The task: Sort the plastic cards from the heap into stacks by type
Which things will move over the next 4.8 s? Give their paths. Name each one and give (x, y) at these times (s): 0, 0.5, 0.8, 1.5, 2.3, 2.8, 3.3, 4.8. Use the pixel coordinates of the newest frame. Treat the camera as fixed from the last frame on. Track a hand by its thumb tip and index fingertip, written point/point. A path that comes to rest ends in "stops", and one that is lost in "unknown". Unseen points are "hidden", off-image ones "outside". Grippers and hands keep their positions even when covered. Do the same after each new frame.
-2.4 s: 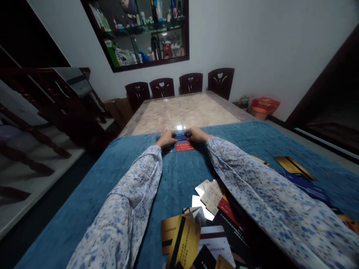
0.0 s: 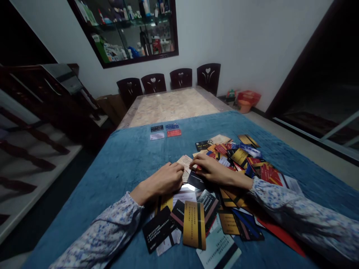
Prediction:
pale lavender card: hidden hidden hidden (190, 173) (182, 168) (178, 168) (177, 163) (156, 137)
left hand: (182, 180)/(181, 180) (194, 182)/(208, 165) (207, 184)/(221, 176) (178, 179)/(183, 179) (175, 170)/(177, 178) (171, 173)/(172, 157) (170, 171)/(172, 160) (152, 143)/(154, 137)
right hand: (197, 171)/(190, 170) (209, 150)/(202, 149) (217, 153)/(211, 152) (206, 174)/(199, 174) (193, 167)/(192, 168) (190, 165)/(187, 165) (190, 168)/(183, 158) (165, 142)/(163, 137)

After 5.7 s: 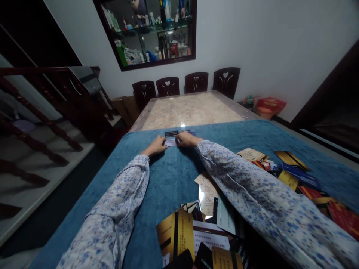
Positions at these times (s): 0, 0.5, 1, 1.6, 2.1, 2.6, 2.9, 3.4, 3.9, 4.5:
red card with white text: hidden hidden hidden hidden hidden (259, 170) (242, 174) (228, 184) (212, 179) (216, 179)
left hand: (167, 147)/(167, 143) (167, 147)/(168, 141) (167, 148)/(168, 142) (224, 196)/(234, 191) (244, 174)/(263, 165) (245, 180)/(254, 177) (232, 185)/(235, 182) (218, 187)/(224, 185) (200, 171)/(206, 172) (202, 172)/(206, 171)
right hand: (179, 145)/(177, 143) (178, 145)/(174, 140) (194, 146)/(188, 143) (275, 175)/(261, 169) (273, 177)/(265, 169) (270, 179)/(262, 176) (257, 181)/(249, 177) (237, 183)/(230, 180) (234, 188)/(225, 186) (232, 187)/(222, 180)

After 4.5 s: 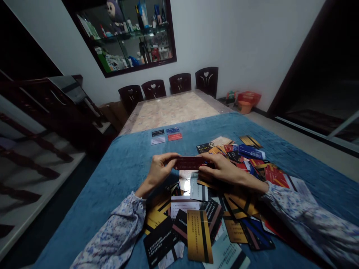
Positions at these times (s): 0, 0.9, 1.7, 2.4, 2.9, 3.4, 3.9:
red card with white text: (189, 163) (190, 165) (174, 160) (158, 151) stops
left hand: (177, 159)/(181, 158) (182, 170)/(190, 156) (164, 169)/(168, 157) (152, 157)/(154, 151) stops
right hand: (200, 167)/(194, 164) (201, 163)/(199, 166) (183, 164)/(180, 154) (166, 154)/(164, 151) stops

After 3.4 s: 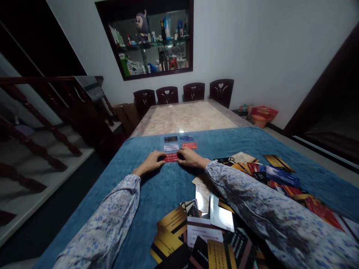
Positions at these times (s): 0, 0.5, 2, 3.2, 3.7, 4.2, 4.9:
patterned gold card: hidden hidden hidden (221, 208) (212, 197) (209, 194) (207, 183)
left hand: (165, 162)/(168, 158) (165, 161)/(168, 158) (226, 235)/(229, 197) (207, 214)/(205, 216) (199, 197)/(208, 197) (196, 195)/(206, 185) (200, 192)/(200, 176)
right hand: (178, 160)/(178, 158) (178, 159)/(179, 158) (226, 187)/(220, 187) (236, 219)/(219, 208) (227, 199)/(215, 197) (223, 195)/(209, 185) (220, 193)/(209, 176)

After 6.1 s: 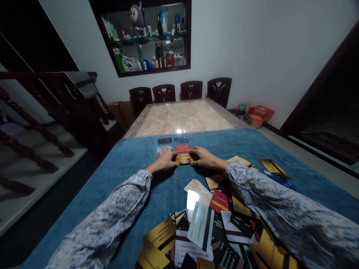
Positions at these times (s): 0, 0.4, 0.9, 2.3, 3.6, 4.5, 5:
pale blue-grey card: (201, 226) (201, 226) (201, 226) (201, 226) hidden (189, 208) (181, 200)
gold card with black stripe: hidden hidden hidden (214, 184) (212, 222) (204, 224) (204, 224)
left hand: (178, 165)/(178, 157) (178, 166)/(179, 159) (178, 166)/(178, 160) (206, 202)/(215, 188) (205, 235)/(216, 212) (181, 222)/(183, 220) (172, 200)/(177, 201)
right hand: (191, 164)/(188, 156) (191, 165)/(189, 157) (191, 165)/(189, 156) (215, 176)/(207, 171) (210, 203)/(205, 201) (203, 208)/(196, 206) (196, 198)/(184, 199)

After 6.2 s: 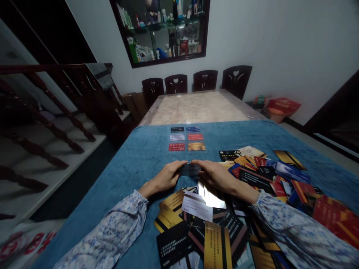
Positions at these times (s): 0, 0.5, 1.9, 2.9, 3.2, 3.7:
pale blue-grey card: (190, 170) (190, 167) (176, 135) stops
left hand: (179, 173)/(189, 164) (179, 171)/(186, 161) (171, 140)/(173, 134) (171, 141)/(173, 138) (171, 140)/(174, 136) (196, 168)/(205, 166)
right hand: (203, 174)/(190, 164) (201, 173)/(191, 160) (184, 140)/(182, 136) (184, 140)/(181, 138) (183, 139)/(181, 137) (189, 141)/(184, 136)

